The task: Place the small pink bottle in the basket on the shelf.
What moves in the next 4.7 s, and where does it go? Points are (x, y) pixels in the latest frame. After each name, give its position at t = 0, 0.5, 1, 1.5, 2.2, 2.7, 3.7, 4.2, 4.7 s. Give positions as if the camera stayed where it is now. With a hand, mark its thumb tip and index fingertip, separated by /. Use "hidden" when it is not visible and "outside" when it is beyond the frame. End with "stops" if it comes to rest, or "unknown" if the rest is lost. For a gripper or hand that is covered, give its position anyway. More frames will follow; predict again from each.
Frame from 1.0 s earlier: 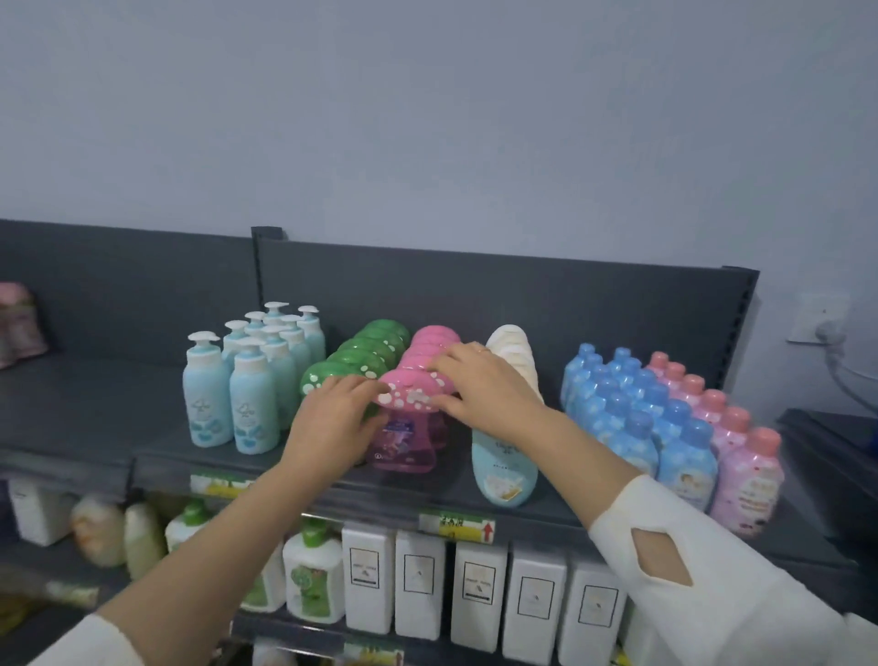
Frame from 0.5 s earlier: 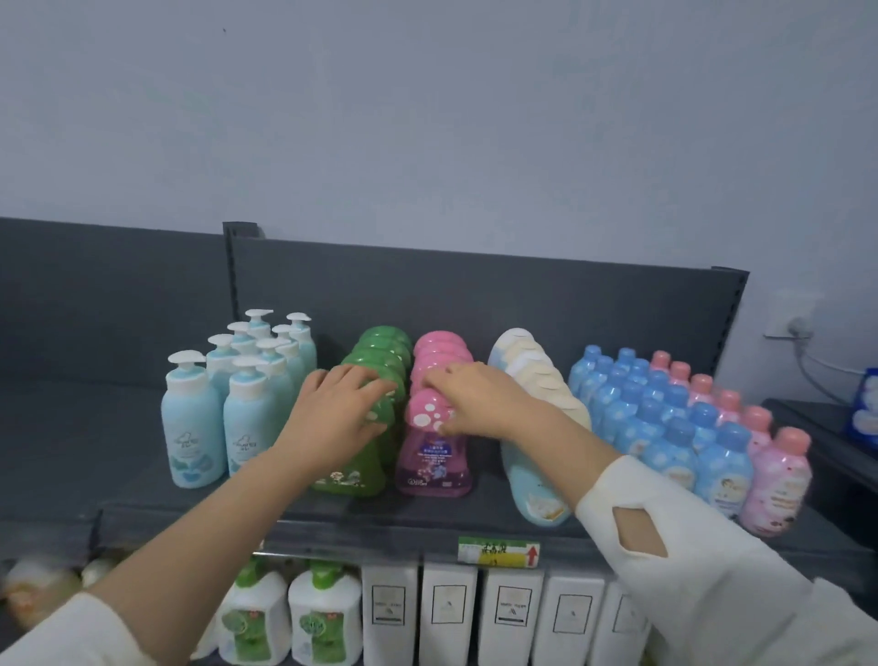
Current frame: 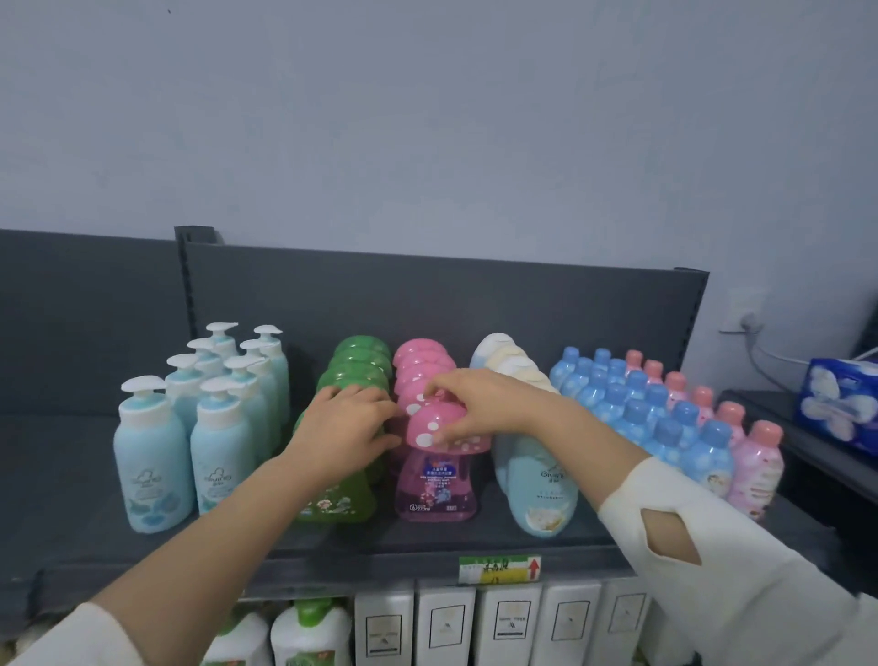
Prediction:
left hand: (405, 426)/(411, 396) (388, 414)/(387, 397) (384, 440)/(387, 398) (387, 392)/(378, 378) (375, 380)/(378, 369) (367, 374)/(367, 356) (371, 355)/(371, 343) (377, 330)/(378, 325) (305, 336)/(312, 333)
right hand: (432, 433)/(425, 393) (428, 398)/(418, 370) (425, 397)/(414, 377) (430, 398)/(412, 377) (427, 386)/(422, 374) (420, 380)/(419, 363) (430, 364)/(424, 351) (416, 344)/(414, 333) (324, 366)/(319, 349)

